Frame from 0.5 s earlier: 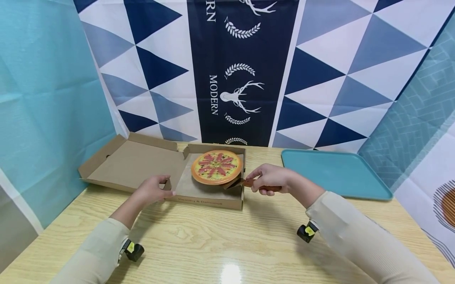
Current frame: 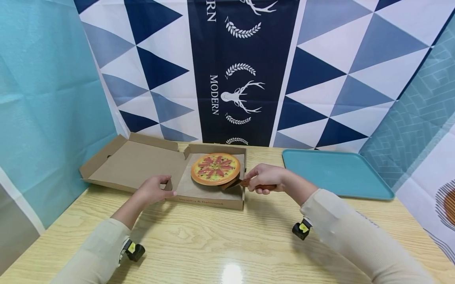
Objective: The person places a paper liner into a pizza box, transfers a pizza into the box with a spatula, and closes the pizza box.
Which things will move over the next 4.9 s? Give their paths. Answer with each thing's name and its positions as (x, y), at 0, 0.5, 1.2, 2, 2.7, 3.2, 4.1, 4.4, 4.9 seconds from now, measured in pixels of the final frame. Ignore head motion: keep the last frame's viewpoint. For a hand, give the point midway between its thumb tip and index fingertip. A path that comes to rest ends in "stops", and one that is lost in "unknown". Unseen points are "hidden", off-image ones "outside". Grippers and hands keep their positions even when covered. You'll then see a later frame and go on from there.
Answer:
metal spatula with wooden handle: (237, 184) (235, 185) (235, 185) (234, 183) (233, 180) (233, 179) (243, 178) (245, 180) (248, 180)
right hand: (253, 186) (252, 187) (253, 187) (251, 185) (251, 181) (253, 178) (265, 171) (268, 169) (271, 166)

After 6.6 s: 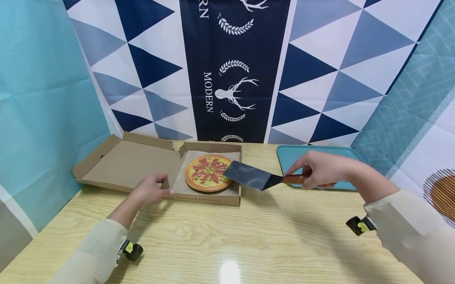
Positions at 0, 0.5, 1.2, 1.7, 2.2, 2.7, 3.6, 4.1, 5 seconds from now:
metal spatula with wooden handle: (270, 180) (269, 174) (289, 178) (313, 178) (328, 181) (337, 182) (338, 181) stops
right hand: (300, 183) (295, 185) (313, 191) (337, 191) (348, 192) (357, 191) (363, 190) (359, 184) (281, 167)

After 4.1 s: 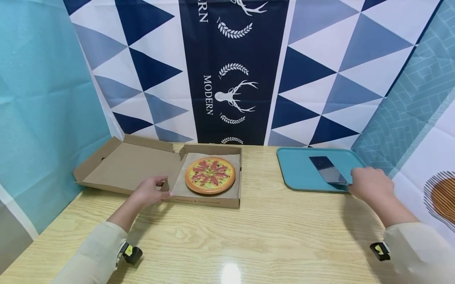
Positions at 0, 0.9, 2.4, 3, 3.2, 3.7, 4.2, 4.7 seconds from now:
left hand: (177, 186) (175, 186) (97, 182) (105, 176) (108, 173) (110, 167) (121, 159) (127, 157)
right hand: (358, 186) (280, 169) (248, 164) (248, 164) (248, 164) (248, 164) (248, 165) (252, 170)

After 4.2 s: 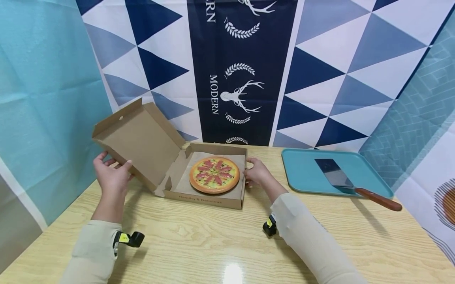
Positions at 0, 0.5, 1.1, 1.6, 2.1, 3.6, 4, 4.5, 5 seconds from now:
round toy pizza: (214, 174) (217, 178) (221, 182) (224, 184) (227, 187) (230, 189) (234, 190) (238, 191) (242, 191)
cardboard pizza box: (180, 166) (183, 166) (191, 167) (198, 167) (205, 167) (213, 164) (220, 164) (227, 163) (236, 163)
left hand: (127, 155) (132, 154) (143, 152) (153, 149) (165, 144) (177, 136) (185, 134) (196, 130) (207, 129)
right hand: (252, 165) (256, 171) (262, 178) (264, 185) (266, 192) (283, 183) (288, 189) (291, 190) (295, 196)

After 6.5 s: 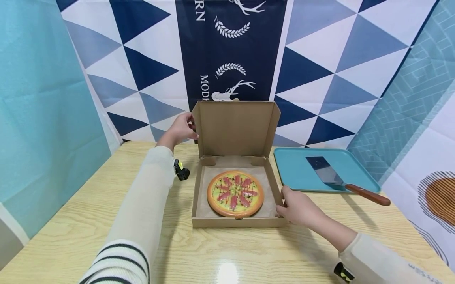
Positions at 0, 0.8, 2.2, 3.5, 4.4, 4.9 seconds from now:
left hand: (205, 131) (206, 131) (211, 106) (212, 105) (210, 123) (209, 143)
right hand: (286, 204) (290, 127) (284, 97) (285, 104) (291, 125) (293, 143)

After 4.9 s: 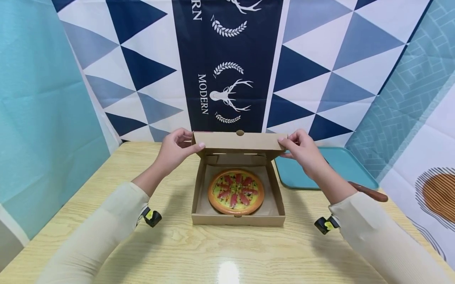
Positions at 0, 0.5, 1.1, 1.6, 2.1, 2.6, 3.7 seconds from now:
cardboard pizza box: (237, 168) (238, 172) (239, 177) (240, 178) (240, 180) (240, 180) hidden
left hand: (207, 142) (207, 161) (210, 173) (213, 184) (214, 195) (219, 194) unknown
right hand: (291, 141) (286, 156) (285, 170) (284, 181) (284, 190) (283, 189) unknown

